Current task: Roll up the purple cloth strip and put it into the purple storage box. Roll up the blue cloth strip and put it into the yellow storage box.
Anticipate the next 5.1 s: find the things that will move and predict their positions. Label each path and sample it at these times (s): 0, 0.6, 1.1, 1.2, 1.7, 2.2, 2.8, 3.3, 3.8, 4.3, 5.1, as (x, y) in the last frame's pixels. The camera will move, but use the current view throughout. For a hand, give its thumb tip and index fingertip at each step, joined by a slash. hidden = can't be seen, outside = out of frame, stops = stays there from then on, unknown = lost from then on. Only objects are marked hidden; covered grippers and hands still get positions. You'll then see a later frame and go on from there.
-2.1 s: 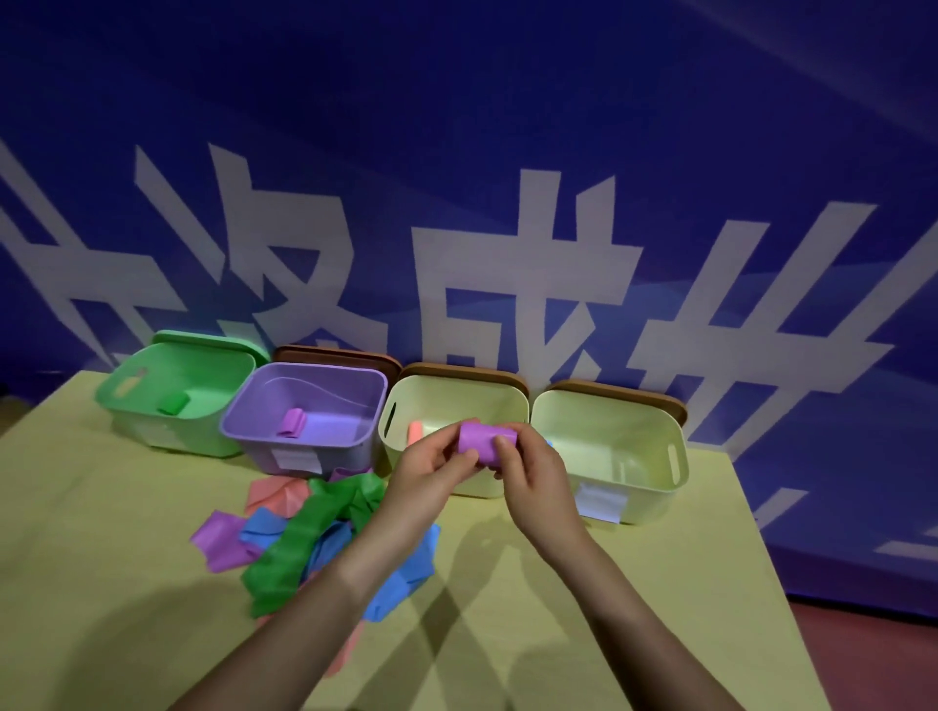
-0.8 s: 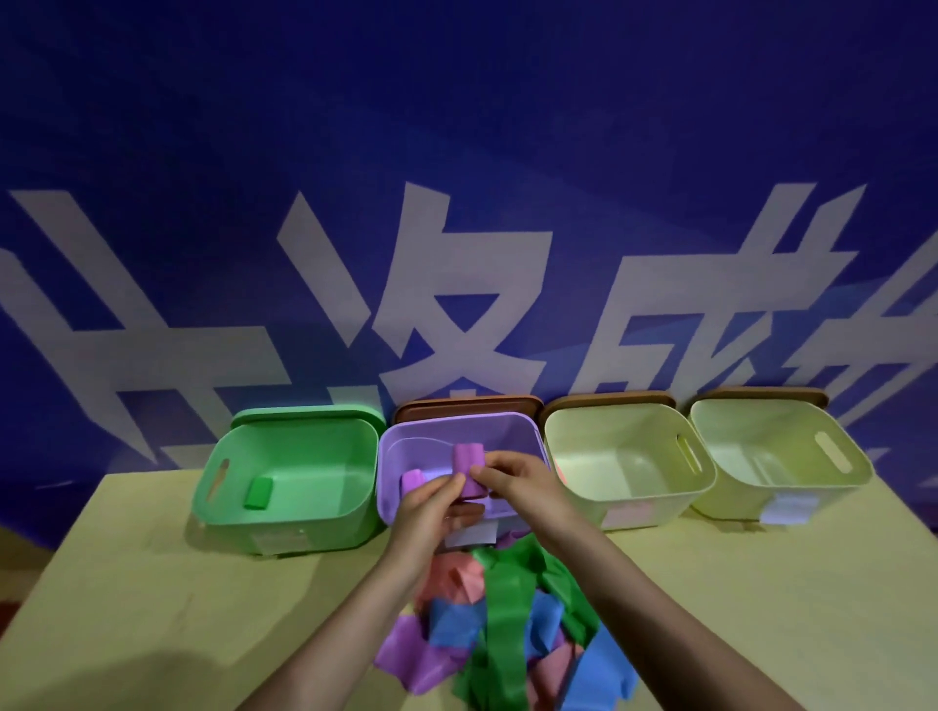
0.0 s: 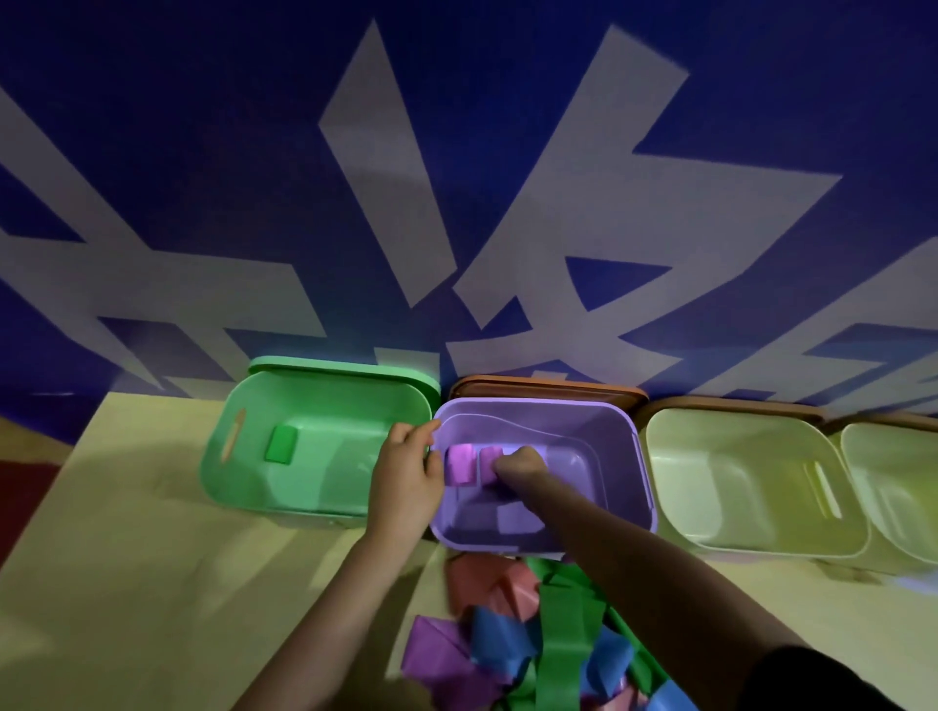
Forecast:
blue cloth strip: (670, 699) (670, 699) (670, 699) (670, 699) (670, 699) (670, 699) (670, 699) (670, 699) (650, 706) (715, 696) outside
left hand: (428, 451)/(438, 419) (428, 449)/(438, 417) (431, 452)/(439, 416) (433, 453)/(441, 415) (434, 450)/(443, 422) (432, 460)/(442, 435) (484, 602)/(508, 593) (555, 702)/(551, 663) outside (759, 695)/(718, 708) outside
right hand: (496, 464)/(499, 473) (484, 464)/(492, 462) (490, 460)/(500, 460) (490, 456)/(499, 460) (502, 451)/(505, 464) (514, 451)/(519, 466) (595, 579)/(607, 598) outside outside/(671, 671) (761, 690)/outside outside

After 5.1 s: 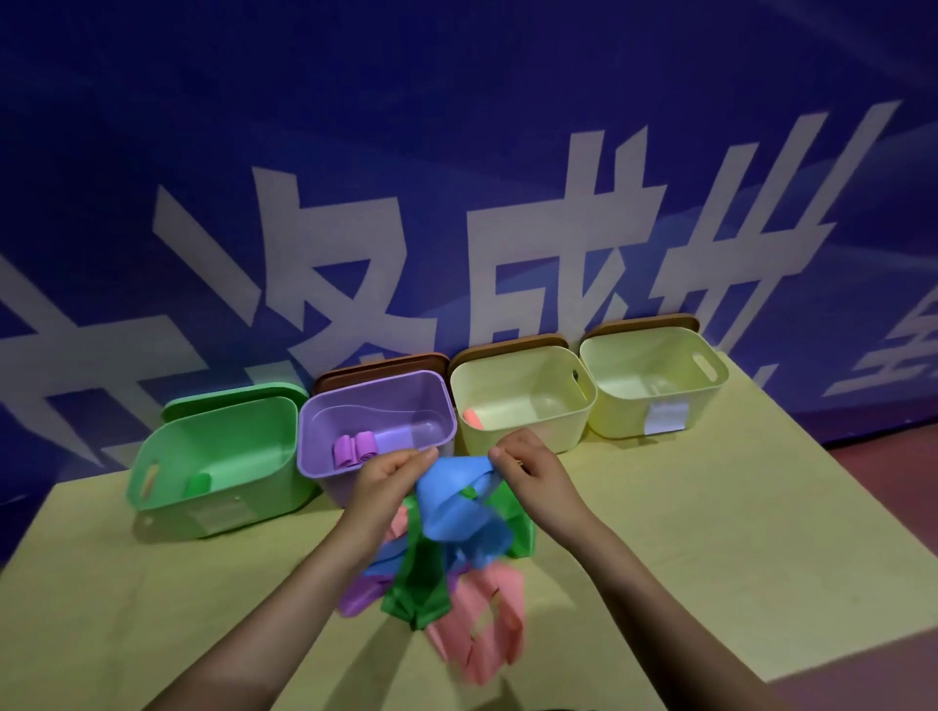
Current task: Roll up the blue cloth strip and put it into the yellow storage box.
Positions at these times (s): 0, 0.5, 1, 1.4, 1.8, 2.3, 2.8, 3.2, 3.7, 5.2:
blue cloth strip: (459, 501) (404, 534) (464, 500) (529, 435) (573, 448) (631, 454) (595, 476) (532, 438) (564, 392) (590, 401)
left hand: (439, 453)/(441, 469) (407, 493)/(413, 504) (462, 534)/(458, 535) (472, 452)/(488, 454) (519, 400)/(537, 389) (636, 406)/(641, 387) (524, 400)/(531, 381) (458, 395)/(444, 377) (545, 358)/(548, 341) (482, 387)/(485, 368)
right hand: (491, 451)/(494, 475) (510, 430)/(509, 463) (555, 397)/(541, 425) (617, 390)/(625, 421) (628, 459)/(623, 463) (639, 438)/(621, 422) (645, 534)/(648, 539) (636, 490)/(629, 485) (584, 434)/(576, 430) (712, 411)/(673, 408)

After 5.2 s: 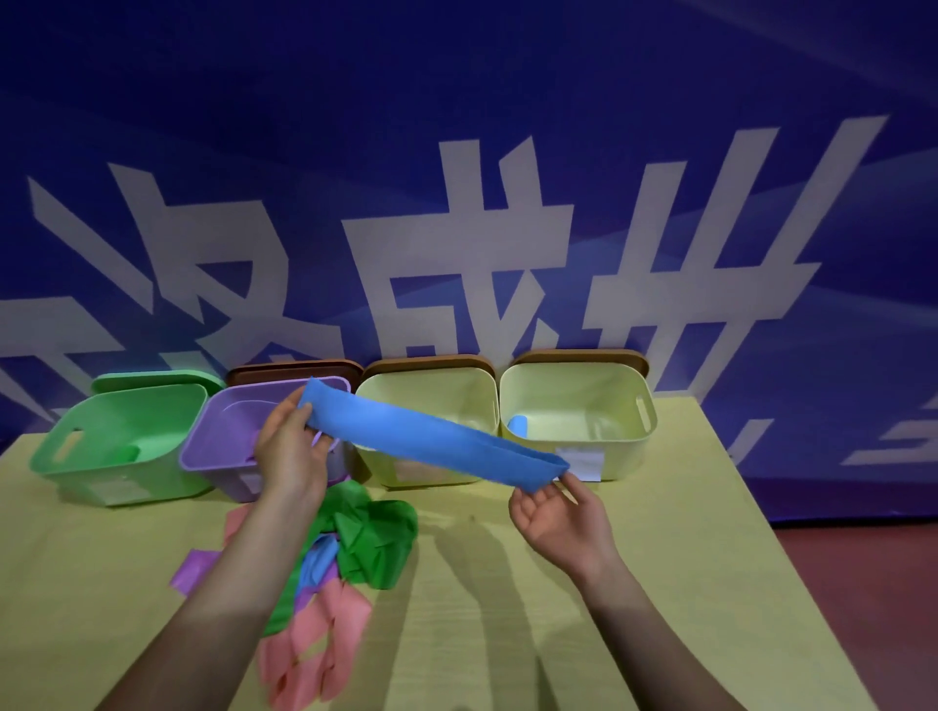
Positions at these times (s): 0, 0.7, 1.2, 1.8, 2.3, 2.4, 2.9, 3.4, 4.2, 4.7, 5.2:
blue cloth strip: (432, 440) (424, 483) (414, 492) (423, 501) (401, 488) (405, 486) (400, 454) (407, 448) (440, 504) (475, 487) (472, 543)
left hand: (310, 408)/(310, 389) (413, 416)/(419, 410) (407, 418)/(425, 427) (355, 387)/(393, 378) (286, 382)/(302, 367) (290, 386)/(305, 371) (297, 370)/(311, 373) (301, 369)/(312, 373) (432, 416)/(467, 431) (462, 465)/(486, 469) (460, 462)/(492, 460)
right hand: (550, 477)/(532, 463) (456, 448)/(441, 446) (431, 435)/(441, 473) (404, 480)/(400, 505) (416, 517)/(446, 532) (432, 523)/(461, 540) (509, 491)/(519, 529) (520, 485)/(523, 511) (499, 441)/(489, 438) (498, 420)/(489, 417) (514, 456)/(484, 449)

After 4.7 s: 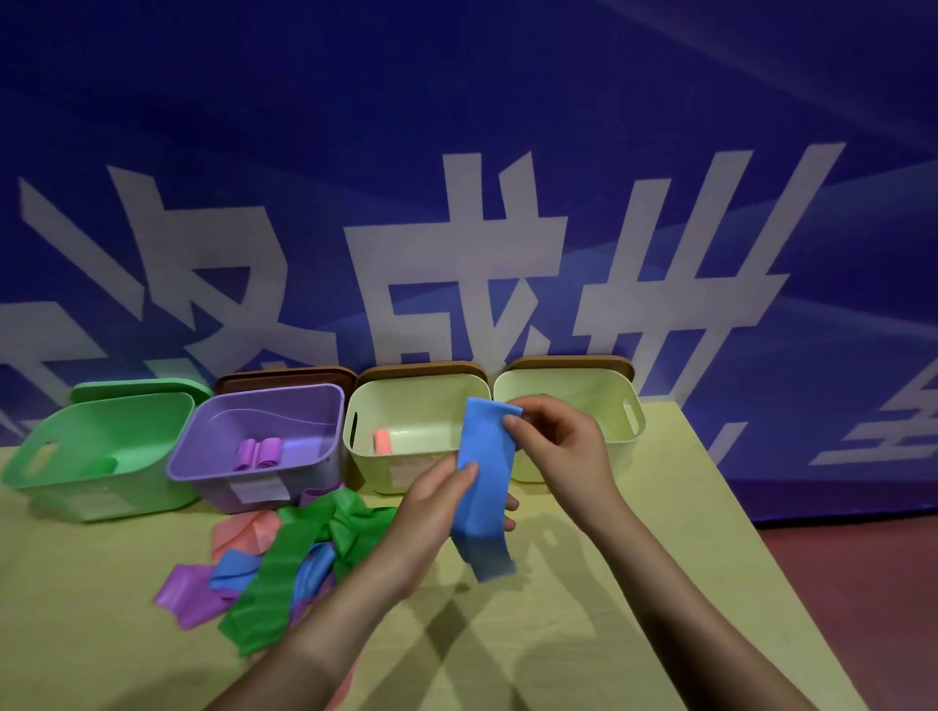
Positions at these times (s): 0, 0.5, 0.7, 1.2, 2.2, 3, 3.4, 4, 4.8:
blue cloth strip: (485, 484) (485, 538) (488, 517) (480, 522) (490, 519) (498, 516) (486, 521) (476, 521) (483, 515)
left hand: (472, 463)/(496, 467) (471, 460)/(502, 457) (473, 447)/(502, 455) (472, 454)/(503, 464) (487, 457)/(514, 463) (489, 452)/(508, 465) (485, 459)/(502, 467) (471, 455)/(486, 459) (466, 445)/(505, 450)
right hand: (506, 418)/(498, 416) (522, 453)/(494, 446) (519, 455)/(491, 446) (507, 446)/(500, 462) (501, 456)/(496, 468) (498, 455)/(498, 470) (495, 464)/(486, 453) (515, 464)/(478, 449) (486, 437)/(486, 443)

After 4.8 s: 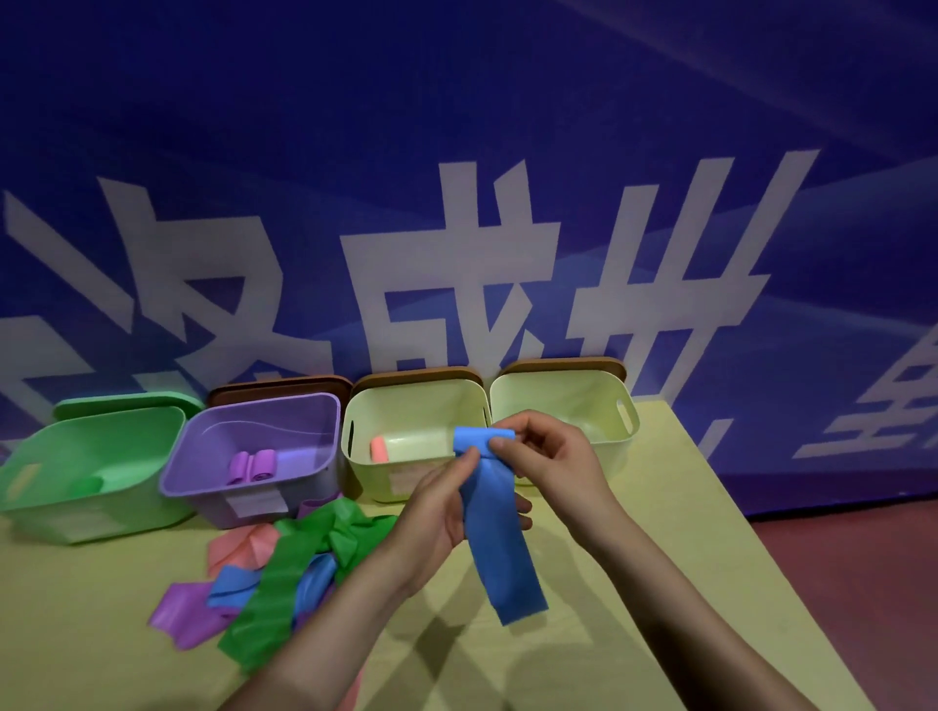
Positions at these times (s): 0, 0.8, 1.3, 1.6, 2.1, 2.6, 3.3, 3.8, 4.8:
blue cloth strip: (494, 516) (529, 516) (510, 514) (496, 514) (499, 500) (508, 513) (504, 505) (499, 491) (500, 500)
left hand: (475, 448)/(512, 452) (550, 481)/(554, 466) (504, 469)/(535, 464) (484, 467)/(517, 462) (486, 439)/(513, 446) (505, 449)/(515, 473) (487, 456)/(515, 455) (484, 445)/(507, 450) (492, 447)/(514, 452)
right hand: (493, 440)/(493, 446) (545, 435)/(534, 423) (528, 454)/(508, 443) (512, 449)/(497, 447) (509, 448)/(500, 444) (514, 457)/(510, 463) (521, 452)/(504, 433) (526, 442)/(505, 424) (509, 456)/(503, 449)

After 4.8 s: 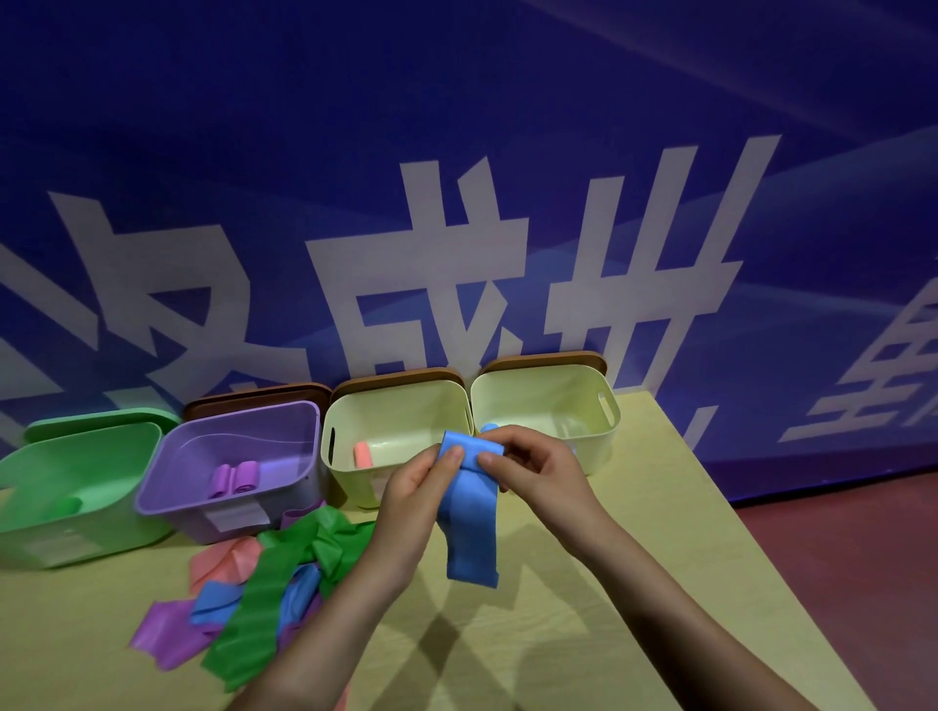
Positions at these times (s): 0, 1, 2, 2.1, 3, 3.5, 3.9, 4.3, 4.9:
left hand: (461, 448)/(483, 451) (455, 443)/(487, 457) (471, 452)/(485, 469) (469, 453)/(486, 469) (441, 446)/(480, 457) (439, 461)/(463, 464) (462, 476)/(448, 502) (463, 458)/(473, 472) (478, 467)/(483, 477)
right hand: (479, 456)/(472, 449) (490, 466)/(461, 450) (467, 476)/(481, 476) (469, 468)/(476, 464) (480, 463)/(462, 448) (465, 466)/(453, 445) (469, 491)/(478, 485) (466, 472)/(479, 468) (483, 467)/(492, 459)

